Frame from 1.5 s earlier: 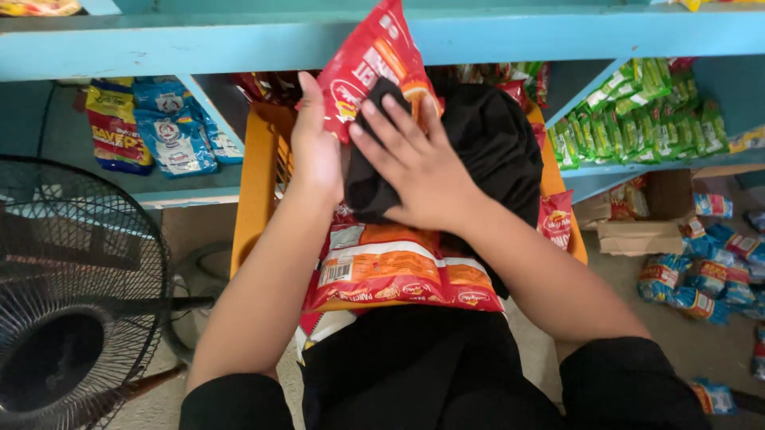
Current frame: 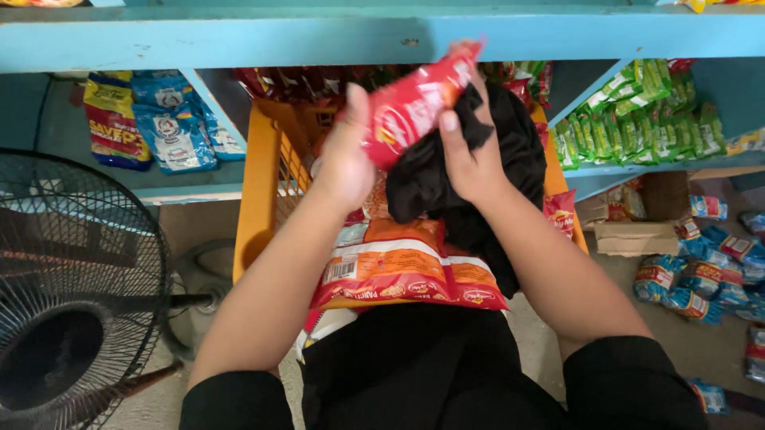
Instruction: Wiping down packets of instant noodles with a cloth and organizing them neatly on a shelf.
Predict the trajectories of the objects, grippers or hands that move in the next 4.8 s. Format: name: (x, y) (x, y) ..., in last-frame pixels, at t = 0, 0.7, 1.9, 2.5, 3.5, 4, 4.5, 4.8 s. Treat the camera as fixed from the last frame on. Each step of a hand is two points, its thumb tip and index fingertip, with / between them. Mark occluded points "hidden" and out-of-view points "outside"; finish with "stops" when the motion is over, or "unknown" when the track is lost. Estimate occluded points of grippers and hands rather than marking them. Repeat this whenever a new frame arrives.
red noodle packet: (418, 104) hidden (417, 117) (407, 114) (387, 126) (389, 127) stops
left hand: (347, 86)/(406, 92) (432, 175)/(428, 82) (425, 148)/(419, 126) (400, 110)/(404, 130) (346, 93)/(380, 134) (346, 103)/(401, 99) (406, 120)/(415, 115) (377, 104)/(386, 147)
right hand: (442, 115)/(455, 66) (421, 147)/(423, 128) (403, 152)/(404, 97) (407, 139)/(413, 82) (402, 140)/(399, 85) (404, 142)/(419, 72) (411, 136)/(434, 67) (412, 138)/(432, 67)

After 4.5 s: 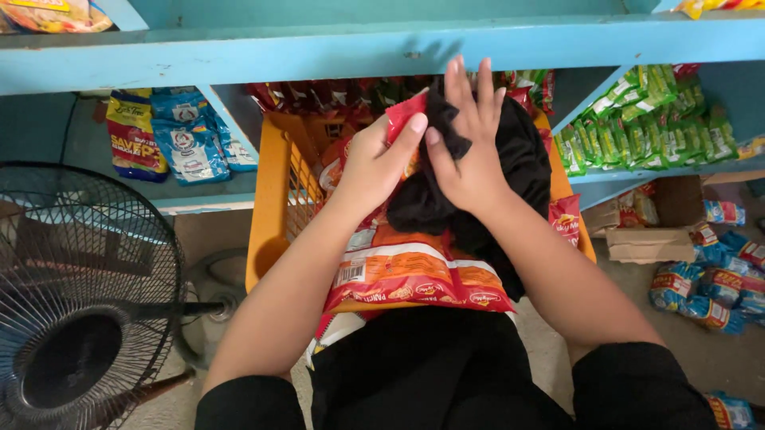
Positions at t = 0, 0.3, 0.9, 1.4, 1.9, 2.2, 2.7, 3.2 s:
red noodle packet: (403, 129) (401, 132) (403, 132) (399, 128) (424, 115) (409, 136) (384, 115) (376, 103)
black cloth: (496, 170) (496, 168) (499, 169) (497, 167) (500, 168) (487, 184) (495, 172) (496, 171)
left hand: (413, 124)/(422, 120) (385, 109)/(395, 151) (378, 113)/(407, 113) (374, 126)/(417, 112) (393, 117)/(408, 141) (393, 113)/(404, 142) (326, 93)/(366, 88) (307, 88)/(352, 75)
right hand: (419, 140)/(440, 73) (420, 142)/(438, 73) (432, 132)/(441, 65) (407, 164)/(405, 99) (398, 173)/(390, 111) (440, 125)/(451, 77) (417, 139)/(439, 76) (407, 171)/(404, 104)

